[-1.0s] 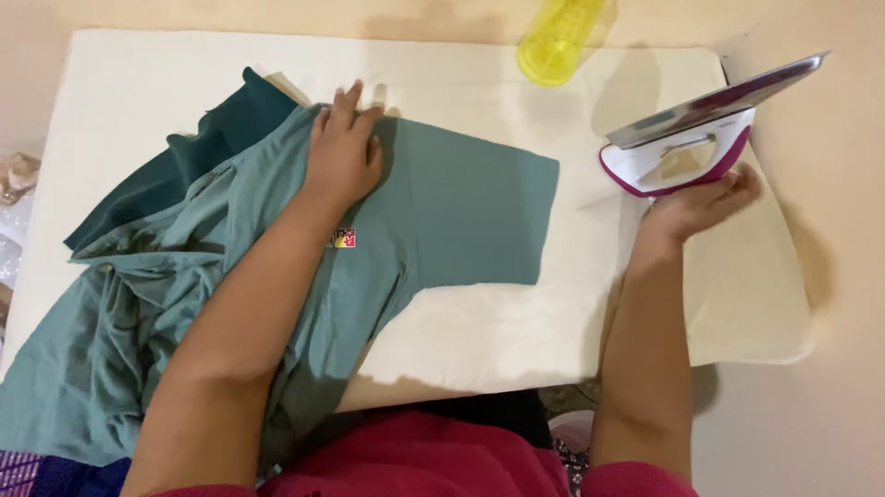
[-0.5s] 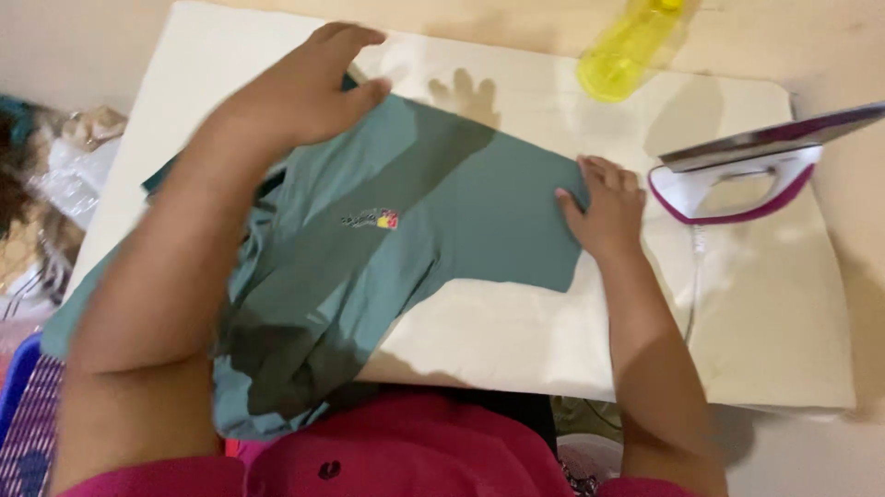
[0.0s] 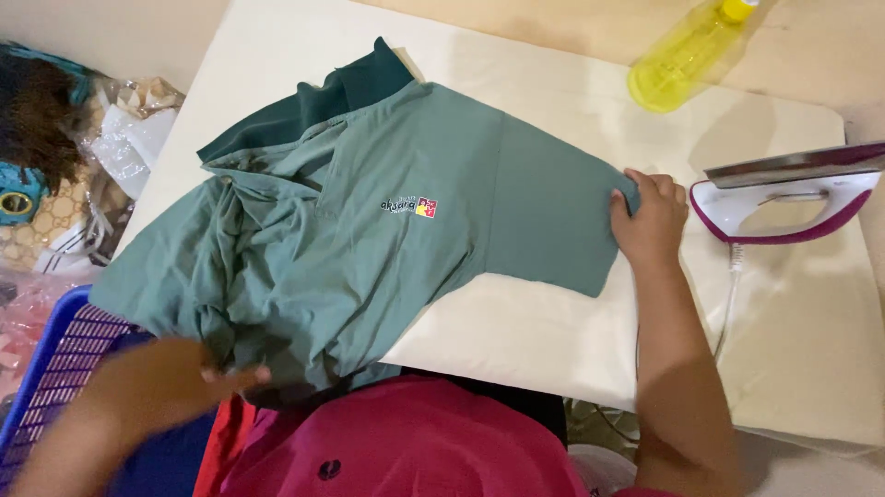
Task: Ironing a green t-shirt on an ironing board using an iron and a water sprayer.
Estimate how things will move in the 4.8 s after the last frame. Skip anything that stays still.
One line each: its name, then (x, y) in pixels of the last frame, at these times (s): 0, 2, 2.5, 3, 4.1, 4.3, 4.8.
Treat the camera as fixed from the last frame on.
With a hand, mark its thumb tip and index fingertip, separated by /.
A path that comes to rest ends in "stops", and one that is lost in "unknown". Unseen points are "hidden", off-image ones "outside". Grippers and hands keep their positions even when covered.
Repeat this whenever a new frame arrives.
green t-shirt: (346, 242) (415, 94) (490, 72) (441, 204) (457, 200) (457, 191) (458, 192)
left hand: (272, 376)/(197, 415) (421, 69)/(416, 32) (363, 62)/(357, 44) (420, 260)/(423, 244) (513, 148)/(504, 143) (515, 152)/(507, 145) (501, 130)/(506, 120)
right hand: (618, 193)/(626, 171) (689, 109)/(698, 110) (714, 194)/(713, 181) (625, 260)/(625, 250) (627, 198)/(638, 173) (642, 197)/(653, 171) (632, 206)/(645, 180)

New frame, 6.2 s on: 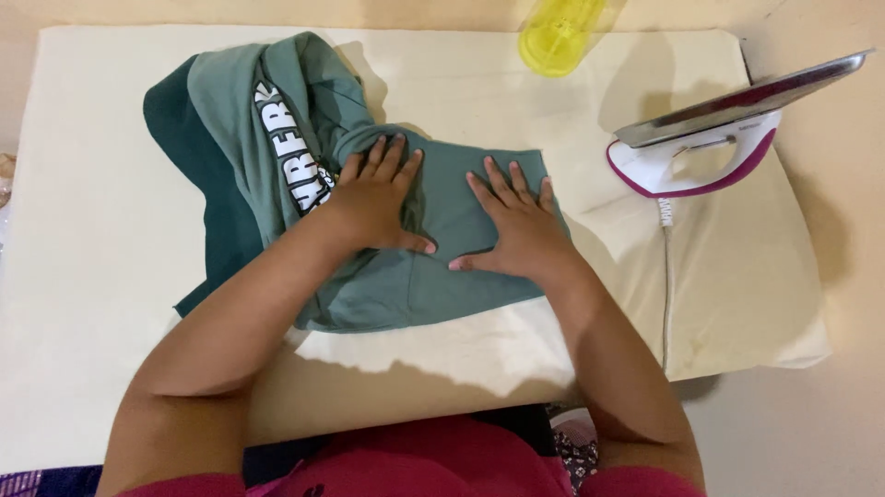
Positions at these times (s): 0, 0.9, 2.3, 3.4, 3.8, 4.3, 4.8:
yellow spray bottle: (563, 25) (563, 25) (592, 351) (602, 287) (585, 34) (550, 15) (540, 34)
left hand: (434, 253)/(417, 156) (412, 267)/(425, 157) (406, 269)/(418, 161) (401, 249)/(417, 166) (394, 245)/(417, 159) (397, 242)/(418, 160) (403, 236)/(419, 159)
right hand: (456, 269)/(469, 177) (500, 137)/(554, 72) (550, 241)/(541, 275) (569, 184)/(565, 216) outside outside outside

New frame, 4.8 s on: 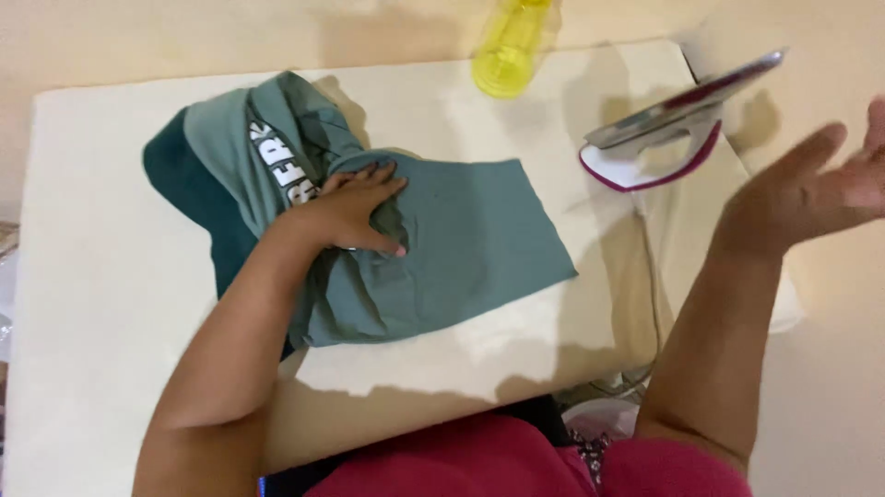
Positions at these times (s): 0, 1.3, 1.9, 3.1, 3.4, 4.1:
white and magenta iron: (661, 138) (501, 206) (506, 207) (542, 267) (639, 149) (658, 130)
left hand: (401, 250)/(406, 176) (393, 189)/(400, 174) (395, 201)/(399, 167) stops
right hand: (823, 125)/(872, 104) (469, 190)/(505, 169) (478, 187)/(514, 169) (556, 240)/(574, 247) (702, 128)/(669, 126) (707, 140)/(693, 119)

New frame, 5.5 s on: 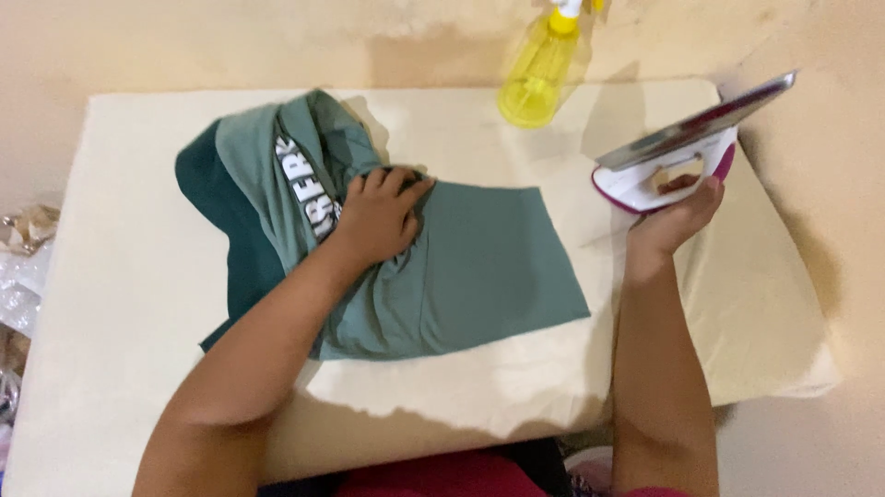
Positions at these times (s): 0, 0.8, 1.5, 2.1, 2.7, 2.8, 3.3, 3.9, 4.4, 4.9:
white and magenta iron: (675, 157) (675, 171) (488, 255) (526, 262) (532, 234) (534, 229) (522, 223) (494, 259) (483, 292) (452, 300)
right hand: (711, 183)/(699, 173) (739, 180)/(726, 175) (462, 242)/(495, 242) (512, 225)/(535, 237) (521, 192)/(546, 214) (522, 188)/(545, 214) (507, 179)/(533, 205) (504, 240)/(496, 212) (479, 267)/(483, 224) (445, 272)/(457, 231)

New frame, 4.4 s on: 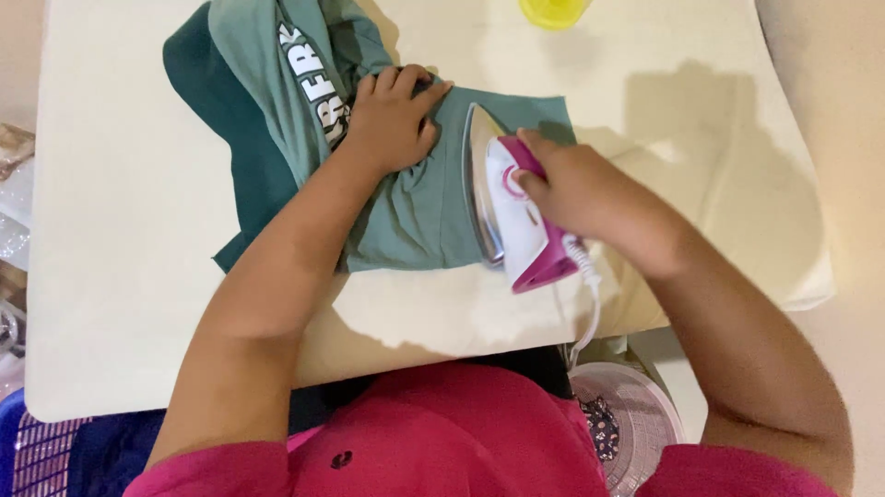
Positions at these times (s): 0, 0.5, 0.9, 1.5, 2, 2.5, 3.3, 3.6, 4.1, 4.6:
green t-shirt: (378, 144) (378, 144) (378, 144) (378, 144) (378, 144) (378, 144) (378, 144) (381, 152) (377, 174) (265, 212)
white and magenta iron: (519, 204) (484, 215) (482, 154) (599, 169) (671, 194) (787, 68) (733, 83) (726, 85) (730, 86) (744, 78)
left hand: (433, 119)/(447, 79) (432, 121)/(445, 80) (431, 122)/(437, 77) (430, 116)/(438, 82) (430, 117)/(438, 76) (427, 116)/(436, 75) (522, 244)/(547, 216) (489, 236)/(503, 215) (358, 305)/(376, 308) (174, 254)/(157, 253)
right hand: (519, 176)/(518, 131) (479, 183)/(488, 139) (484, 105)/(482, 71) (614, 126)/(616, 105) (693, 165)/(702, 134) (864, 81)/(831, 37) (780, 115)/(721, 114) (774, 119)/(720, 116) (777, 123)/(730, 117) (789, 108)/(784, 86)

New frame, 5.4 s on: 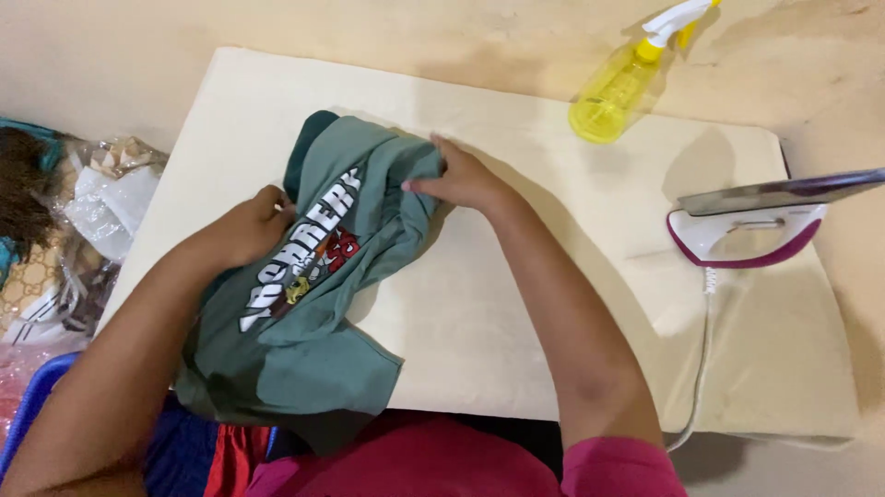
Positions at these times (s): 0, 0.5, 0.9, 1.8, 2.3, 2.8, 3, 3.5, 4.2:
green t-shirt: (311, 269) (299, 156) (376, 238) (336, 181) (350, 183) (378, 173) (390, 248) (395, 264) (402, 245)
left hand: (298, 211)/(285, 210) (97, 107)/(78, 33) (282, 340)/(291, 295) (204, 233)/(218, 220) (261, 241)/(252, 257) (177, 226)/(181, 218) (206, 298)/(202, 268) (412, 252)/(424, 217) (404, 116)/(359, 73)
right hand: (405, 187)/(428, 146) (469, 72)/(461, 30) (521, 183)/(516, 150) (553, 166)/(553, 142) (476, 205)/(488, 147) (624, 153)/(607, 130) (573, 356)/(562, 337) (524, 302)/(523, 266) (578, 277)/(581, 269)

